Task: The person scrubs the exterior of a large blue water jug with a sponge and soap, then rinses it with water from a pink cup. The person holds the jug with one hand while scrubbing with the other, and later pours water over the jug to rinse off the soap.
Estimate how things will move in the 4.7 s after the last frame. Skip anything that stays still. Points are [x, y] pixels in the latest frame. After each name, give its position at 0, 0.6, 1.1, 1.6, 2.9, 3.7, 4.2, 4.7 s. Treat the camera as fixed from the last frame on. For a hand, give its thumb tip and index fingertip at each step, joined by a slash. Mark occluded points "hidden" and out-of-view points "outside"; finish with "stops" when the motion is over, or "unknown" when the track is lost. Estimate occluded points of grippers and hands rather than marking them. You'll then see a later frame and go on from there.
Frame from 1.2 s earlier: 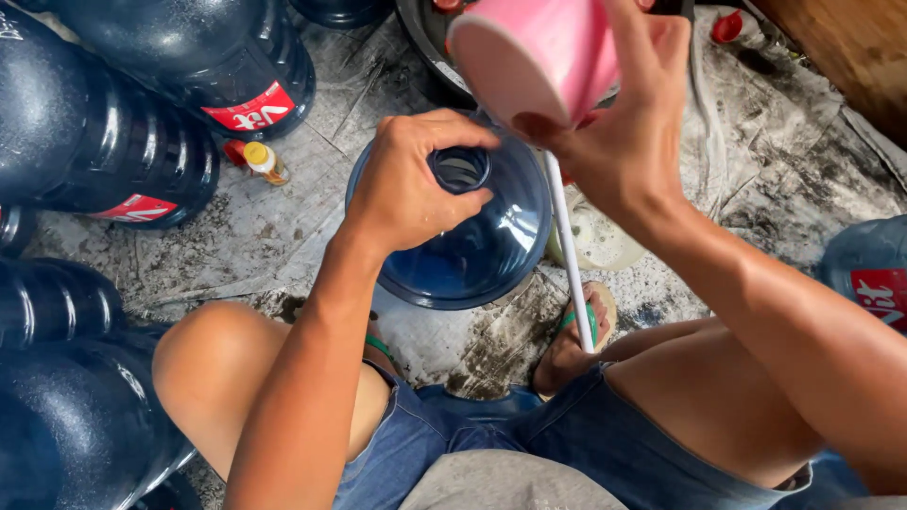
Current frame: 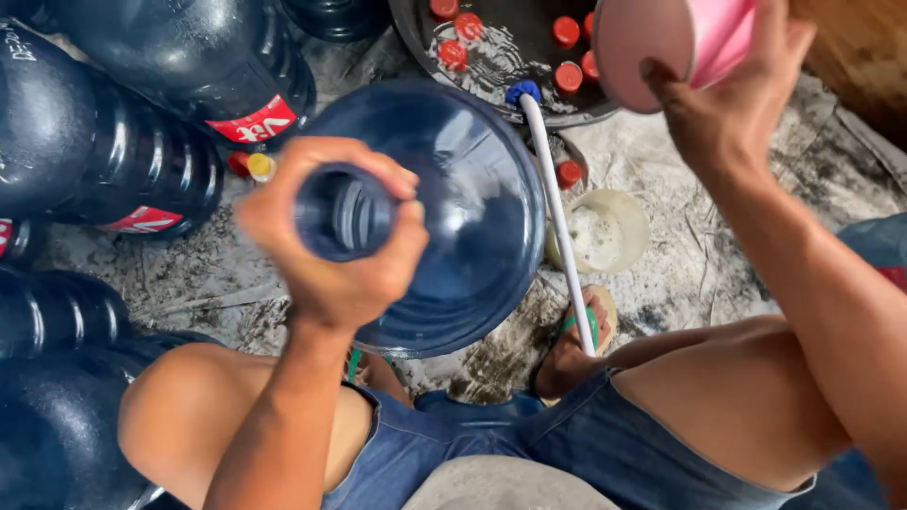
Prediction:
large blue water jug: [411, 217] [421, 133] [441, 115] [454, 159] [450, 172] [452, 205] [462, 233] [485, 219]
pink plastic cup: [673, 50] outside [549, 5] [591, 17] [666, 35] [723, 32] [720, 38] [625, 63]
left hand: [412, 194]/[386, 176] [456, 143]/[447, 123] [492, 111]/[475, 66] [503, 116]/[498, 66] [490, 134]/[484, 105] [494, 172]/[490, 145] [513, 194]/[514, 155] [506, 174]/[496, 135]
right hand: [649, 66]/outside [529, 22]/outside [564, 33]/[573, 24] outside [631, 19]/outside [699, 9]/outside [711, 29]/outside [677, 24]/[640, 52]

